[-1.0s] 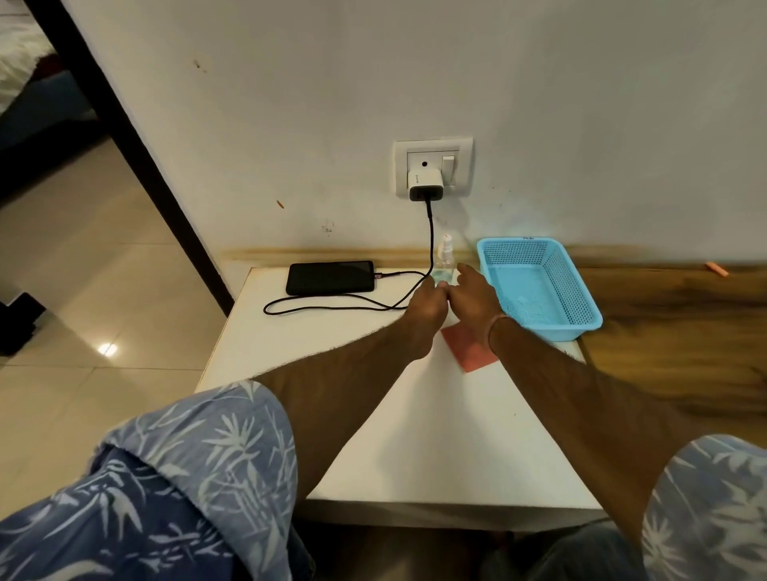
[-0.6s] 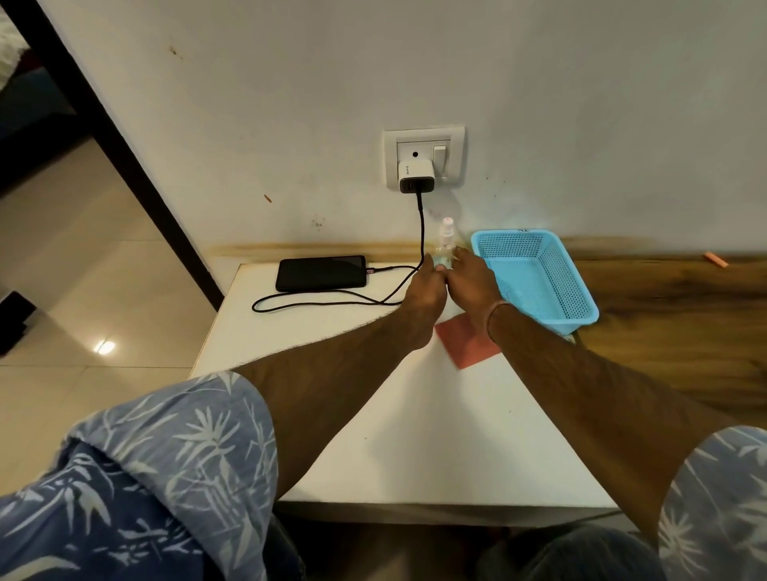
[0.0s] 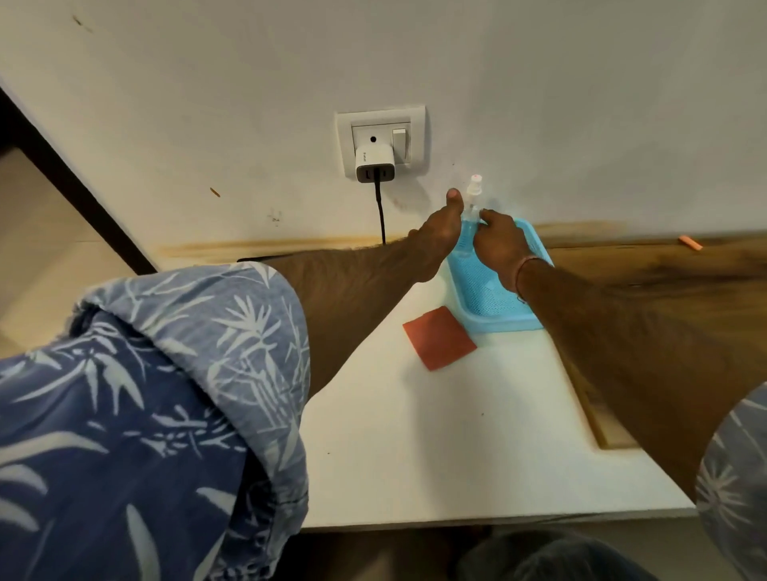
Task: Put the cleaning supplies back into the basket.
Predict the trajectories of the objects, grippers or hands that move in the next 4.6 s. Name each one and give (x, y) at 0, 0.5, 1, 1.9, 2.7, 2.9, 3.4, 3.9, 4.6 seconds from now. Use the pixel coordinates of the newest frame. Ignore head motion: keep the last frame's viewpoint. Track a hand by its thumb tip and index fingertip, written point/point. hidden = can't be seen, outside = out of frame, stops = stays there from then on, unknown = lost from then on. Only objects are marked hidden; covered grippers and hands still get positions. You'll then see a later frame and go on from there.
red square cleaning cloth: (439, 337) (439, 337) (441, 343) (516, 235) (486, 269) (487, 270) (483, 266) (494, 258) (496, 265)
left hand: (453, 193)/(452, 220) (452, 217)/(442, 236) (428, 343)/(411, 328) (469, 288)/(438, 258) (460, 293)/(454, 264) (461, 294)/(454, 263) (462, 295)/(452, 265) (462, 294)/(456, 268) (463, 288)/(456, 267)
right hand: (477, 223)/(470, 218) (479, 241)/(468, 232) (488, 293)/(480, 272) (524, 239)/(516, 237) (491, 289)/(490, 262) (484, 295)/(483, 277) (482, 286)/(476, 273) (479, 286)/(472, 259) (542, 257)/(546, 233)

